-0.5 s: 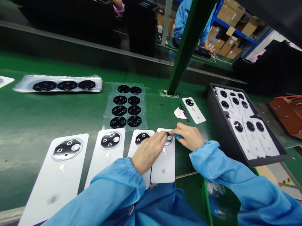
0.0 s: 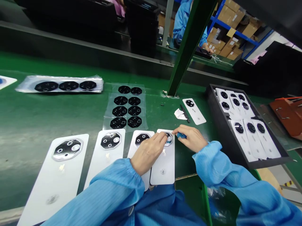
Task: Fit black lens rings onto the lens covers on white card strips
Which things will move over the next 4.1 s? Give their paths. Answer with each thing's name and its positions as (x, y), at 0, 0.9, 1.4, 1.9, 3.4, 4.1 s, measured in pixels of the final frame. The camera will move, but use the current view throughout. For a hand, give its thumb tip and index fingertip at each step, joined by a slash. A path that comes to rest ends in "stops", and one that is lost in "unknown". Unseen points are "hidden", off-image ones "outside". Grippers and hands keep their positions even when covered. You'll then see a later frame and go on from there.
small blue protective film: (181, 136) (182, 144) (181, 142) (183, 141) (184, 138) (180, 152)
right hand: (179, 136)/(172, 135) (185, 137)/(174, 139) (183, 135)/(173, 137) (185, 133)/(174, 136) (183, 132)/(174, 133) (181, 144)/(173, 139)

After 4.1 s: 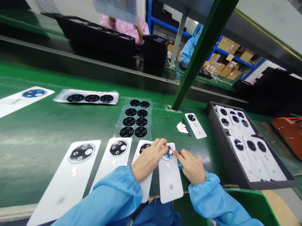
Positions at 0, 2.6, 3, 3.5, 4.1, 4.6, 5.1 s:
white phone back cover with black lens ring: (169, 173) (169, 175) (172, 192) (131, 206) (130, 208) (133, 208) (132, 209)
left hand: (160, 151)/(166, 154) (162, 215)/(167, 191) outside/(170, 214) (125, 168)/(134, 152) (132, 174)/(135, 168) (136, 173)/(137, 169) (137, 176)/(142, 170)
right hand: (182, 157)/(175, 152) (219, 202)/(213, 198) (182, 181)/(182, 171) (147, 187)/(153, 171) (145, 190)/(150, 173) (145, 192)/(151, 174) (147, 192)/(152, 175)

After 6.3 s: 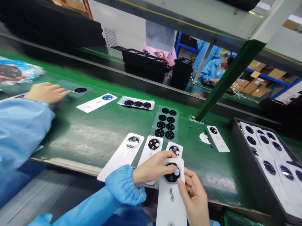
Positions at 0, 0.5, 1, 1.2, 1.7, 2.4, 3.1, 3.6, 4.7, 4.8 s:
left hand: (177, 170)/(178, 164) (178, 169)/(178, 165) (180, 169)/(180, 166) (181, 170)/(182, 166) (180, 171)/(182, 166) (180, 167)/(185, 165) (178, 168)/(182, 162) stops

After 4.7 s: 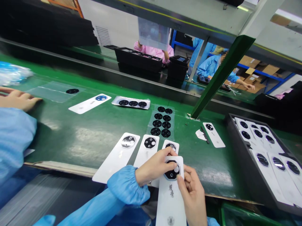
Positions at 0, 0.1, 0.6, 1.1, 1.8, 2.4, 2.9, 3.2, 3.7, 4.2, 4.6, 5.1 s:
white phone back cover with black lens ring: (171, 192) (171, 192) (173, 192) (173, 190) (174, 190) (173, 194) (174, 193) (174, 191) (176, 186) (174, 183) (173, 182) (170, 184)
left hand: (176, 166)/(177, 160) (176, 166)/(177, 160) (178, 164)/(178, 160) (179, 166)/(179, 159) (178, 165)/(180, 160) (180, 167)/(179, 162) (180, 167)/(179, 161) (180, 163)/(181, 160) (176, 167)/(179, 153) (176, 170)/(178, 153) (175, 169)/(176, 150) (177, 168)/(177, 149)
right hand: (179, 174)/(179, 168) (180, 175)/(180, 167) (180, 174)/(180, 168) (181, 174)/(181, 167) (183, 174)/(182, 167) (182, 176)/(181, 169) (182, 175)/(181, 169) (181, 174)/(180, 167) (185, 169)/(183, 162) (187, 167)/(183, 161) (187, 161)/(186, 158) (182, 160)/(185, 160)

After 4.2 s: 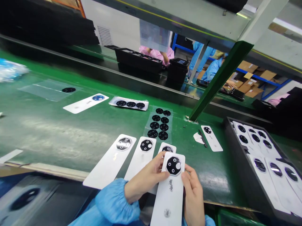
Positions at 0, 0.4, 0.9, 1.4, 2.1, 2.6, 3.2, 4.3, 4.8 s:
left hand: (172, 175)/(174, 157) (171, 174)/(173, 154) (173, 173)/(173, 153) (175, 169)/(174, 161) (175, 169)/(176, 161) (175, 168)/(176, 160) (176, 169)/(177, 160) (175, 171)/(177, 163) (177, 171)/(178, 163)
right hand: (183, 172)/(180, 165) (184, 165)/(182, 162) (179, 165)/(182, 165) (178, 170)/(182, 168) (179, 168)/(181, 166) (179, 168)/(181, 166) (182, 169)/(183, 166) stops

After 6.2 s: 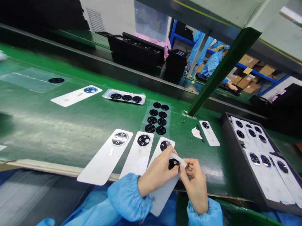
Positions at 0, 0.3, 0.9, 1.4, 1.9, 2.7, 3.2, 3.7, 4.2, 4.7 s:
white phone back cover with black lens ring: (166, 186) (166, 187) (168, 183) (167, 180) (167, 177) (166, 177) (165, 172) stops
left hand: (175, 167)/(176, 160) (176, 167)/(177, 160) (175, 160)/(174, 153) (174, 159)/(172, 153) (173, 155)/(171, 151) (171, 152)/(171, 150) (167, 151)/(168, 148) (166, 149)/(168, 147) stops
right hand: (182, 166)/(182, 164) (181, 167)/(183, 164) (186, 172)/(182, 163) (184, 171)/(178, 162) (185, 167)/(181, 156) (176, 169)/(173, 153) (168, 166)/(171, 150) (182, 165)/(176, 152) (180, 166)/(174, 152) (175, 163)/(172, 151)

